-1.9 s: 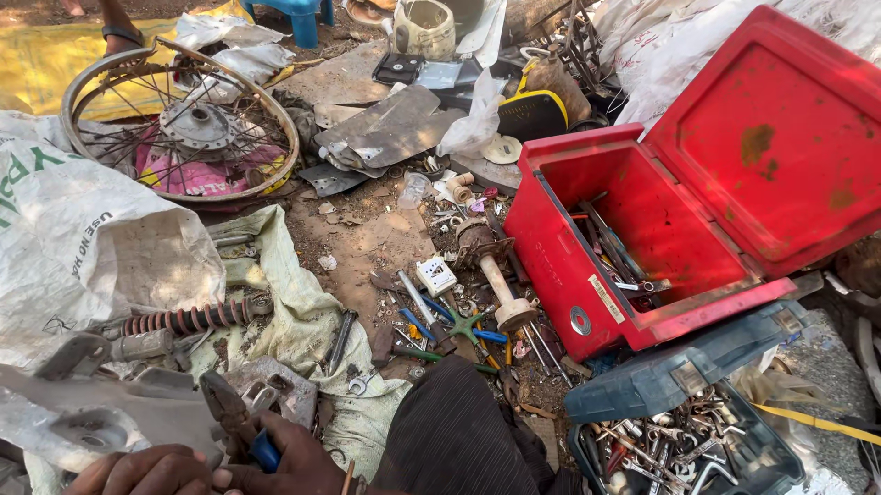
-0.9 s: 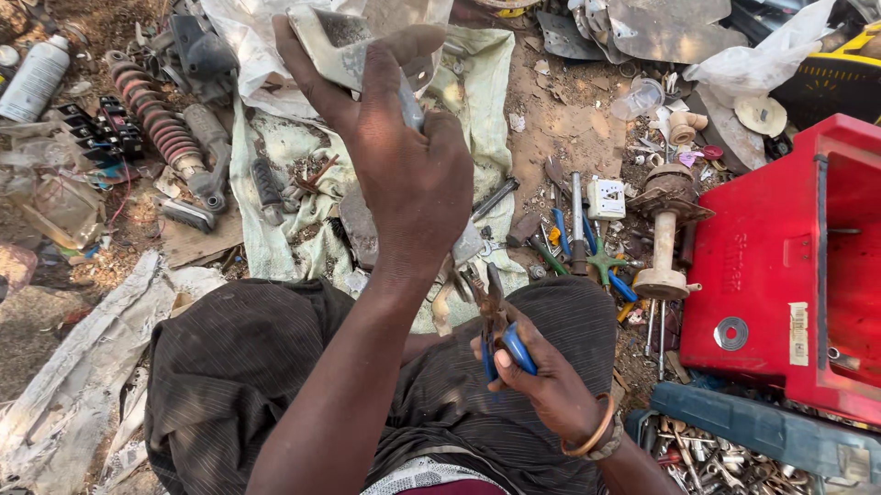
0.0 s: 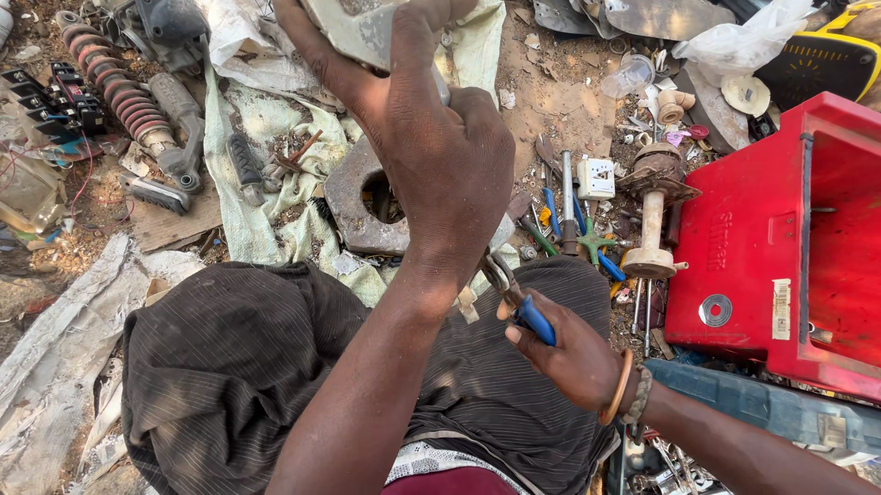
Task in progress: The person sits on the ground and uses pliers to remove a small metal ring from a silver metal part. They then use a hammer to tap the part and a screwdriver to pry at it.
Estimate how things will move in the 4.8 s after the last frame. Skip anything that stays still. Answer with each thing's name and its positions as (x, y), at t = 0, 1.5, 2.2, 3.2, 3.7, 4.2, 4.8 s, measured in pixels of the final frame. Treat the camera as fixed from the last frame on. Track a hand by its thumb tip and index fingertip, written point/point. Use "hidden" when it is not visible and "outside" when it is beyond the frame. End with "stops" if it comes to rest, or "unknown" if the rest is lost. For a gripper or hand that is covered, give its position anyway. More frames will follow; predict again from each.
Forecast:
large silver metal bracket: (379, 48) (383, 46) (391, 44) (375, 27) (363, 22) (373, 29) (365, 33)
blue-handled pliers: (520, 302) (545, 285) (558, 274) (555, 265) (559, 255) (557, 246) (556, 247)
left hand: (441, 100)/(455, 25) (448, 78)/(479, 22) (447, 79)/(467, 7) (445, 34)/outside (439, 26)/outside (442, 39)/outside (435, 36)/outside
right hand: (503, 331)/(501, 312) (538, 309)/(539, 266) (548, 295)/(550, 248) (552, 290)/(559, 266) (563, 288)/(568, 246) (554, 272)/(557, 242) (560, 271)/(570, 257)

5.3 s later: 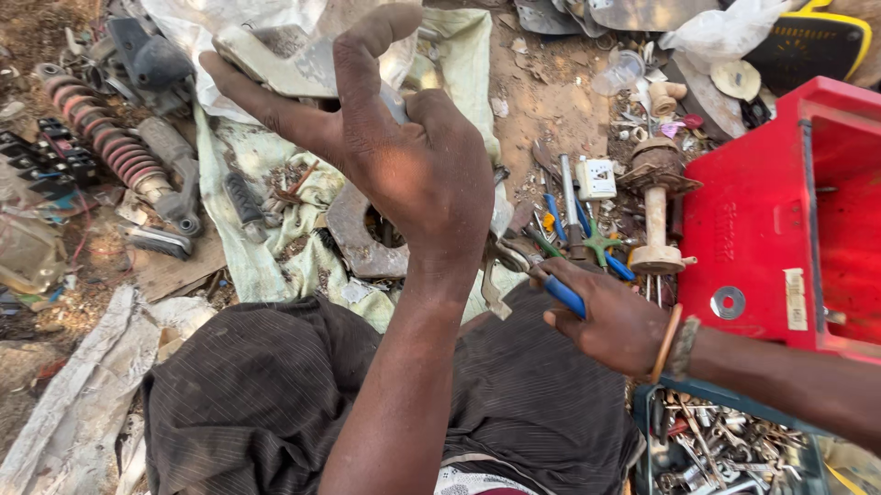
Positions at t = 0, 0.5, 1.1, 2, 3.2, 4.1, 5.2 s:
large silver metal bracket: (317, 76) (351, 74) (385, 69) (389, 62) (379, 190) (384, 176) (388, 66)
blue-handled pliers: (546, 281) (550, 299) (563, 284) (556, 294) (540, 355) (557, 289) (556, 268)
left hand: (407, 77)/(353, 39) (427, 93)/(437, 52) (463, 83)/(487, 44) (448, 101)/(441, 9) (417, 83)/outside (425, 103)/(426, 31) (458, 88)/(497, 46)
right hand: (540, 310)/(530, 265) (531, 319)/(534, 282) (556, 313)/(550, 282) (537, 325)/(539, 303) (557, 347)/(527, 310) (546, 325)/(547, 271) (550, 310)/(562, 292)

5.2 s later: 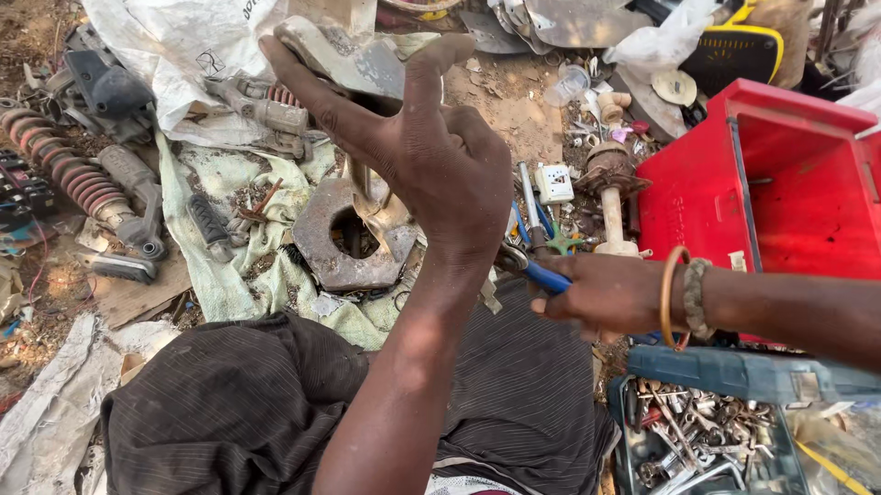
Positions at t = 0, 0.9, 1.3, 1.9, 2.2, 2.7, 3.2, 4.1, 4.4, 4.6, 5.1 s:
large silver metal bracket: (369, 89) (393, 95) (389, 95) (384, 84) (394, 95) (380, 64) (443, 74) (425, 61) (413, 57) stops
blue-handled pliers: (534, 269) (540, 295) (543, 305) (529, 283) (496, 314) (417, 400) stops
small metal ring: hidden hidden hidden hidden hidden hidden (481, 287) (447, 275) (442, 276) stops
left hand: (435, 108)/(467, 69) (453, 126)/(483, 70) (452, 122)/(482, 71) (445, 113)/(477, 68) (447, 114)/(475, 65) (433, 116)/(465, 59) (472, 128)/(521, 81) (451, 121)/(497, 77) (440, 120)/(484, 75) (440, 119)/(484, 76) (447, 112)/(488, 74)
right hand: (534, 313)/(545, 296) (528, 330)/(521, 288) (529, 326)/(525, 303) (527, 324)/(537, 317) (470, 306)/(476, 286) (430, 356)/(432, 361) (471, 293)/(473, 311) (448, 286)/(448, 287) (444, 287)/(444, 284) (443, 291)/(446, 276) (444, 287)/(442, 275)

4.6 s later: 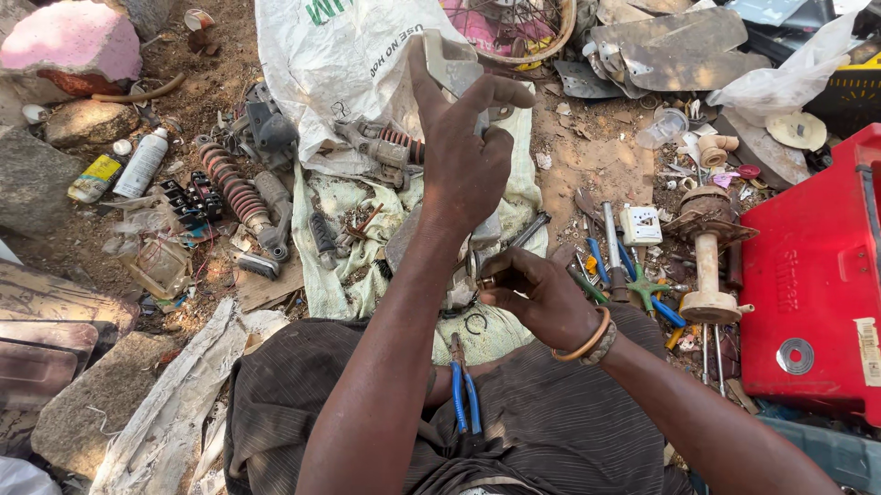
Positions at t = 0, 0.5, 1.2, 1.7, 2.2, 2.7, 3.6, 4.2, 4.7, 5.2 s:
large silver metal bracket: (463, 83) (462, 82) (445, 69) (424, 144) (408, 200) (395, 245) (307, 260) (319, 295) (376, 337) (334, 323)
left hand: (486, 138)/(523, 99) (491, 131)/(526, 97) (484, 125)/(516, 91) (409, 206)/(372, 169) (428, 213)/(323, 140) (389, 264)/(298, 174) (264, 263)/(169, 199) (237, 284)/(142, 237) (307, 275)/(293, 250) (209, 219)/(226, 206)
right hand: (484, 293)/(490, 282) (485, 290)/(485, 280) (506, 285)/(486, 287) (551, 235)/(536, 230) (553, 278)/(538, 273) (466, 319)/(498, 260) (450, 292)/(468, 243) (481, 260)/(475, 255) (386, 366)/(369, 357) (388, 366)/(364, 353)

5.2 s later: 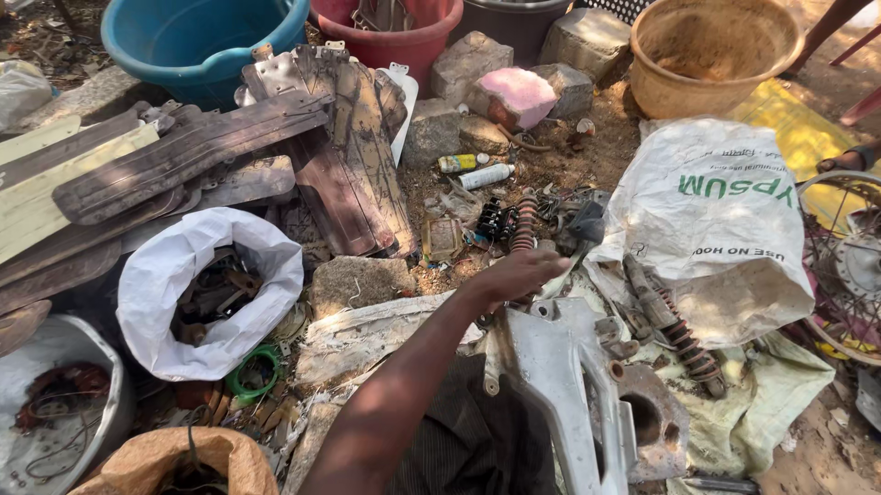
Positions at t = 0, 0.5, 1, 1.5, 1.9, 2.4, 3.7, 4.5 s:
large silver metal bracket: (567, 392) (596, 272) (402, 28) outside hidden hidden hidden hidden
small metal and rubber footpeg: (495, 302) (495, 302) (495, 302) (495, 302) (495, 302) (495, 302) (501, 276) outside
left hand: (563, 263)/(560, 261) (382, 315)/(366, 278) (388, 342)/(371, 309) (388, 334)/(376, 294) (407, 339)/(399, 325) outside (502, 287)/(482, 293) outside/(673, 480)
right hand: (547, 459)/(530, 429) (589, 387)/(576, 355) (438, 28)/(423, 48) (483, 248)/(477, 236) outside/(582, 441) outside outside outside

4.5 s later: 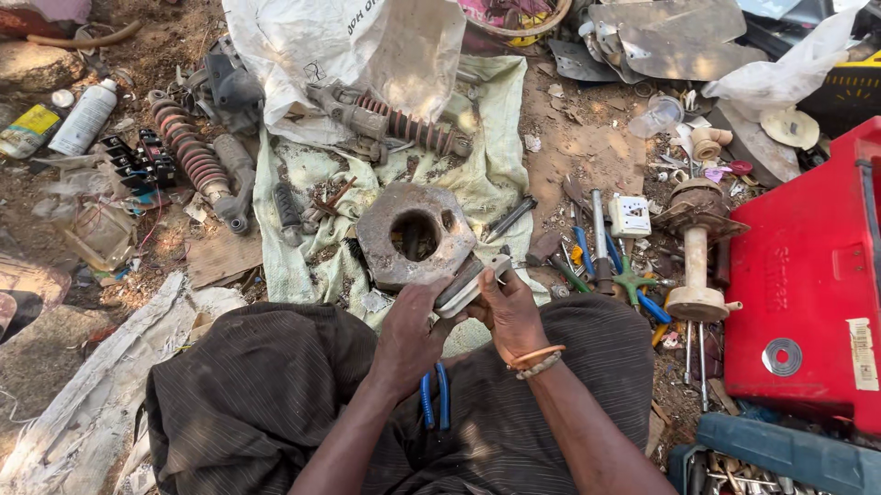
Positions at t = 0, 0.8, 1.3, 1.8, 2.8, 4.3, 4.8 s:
small metal and rubber footpeg: (471, 286) (378, 257) (371, 260) (370, 258) (365, 263) (358, 266) (355, 272)
rusty hammer: (557, 263) (558, 269) (554, 259) (555, 254) (425, 212) (399, 235) (375, 263)
left hand: (465, 318)/(450, 274) (377, 270)/(362, 262) (382, 280)/(360, 260) (381, 281)/(359, 257) (376, 282)/(357, 262) (378, 276)/(353, 261) (384, 274)/(365, 271)
right hand: (491, 272)/(477, 271) (556, 262)/(566, 269) (572, 272)/(582, 263) (565, 279)/(574, 274) (440, 240)/(440, 227) (409, 254)/(420, 234) (390, 276)/(392, 252)

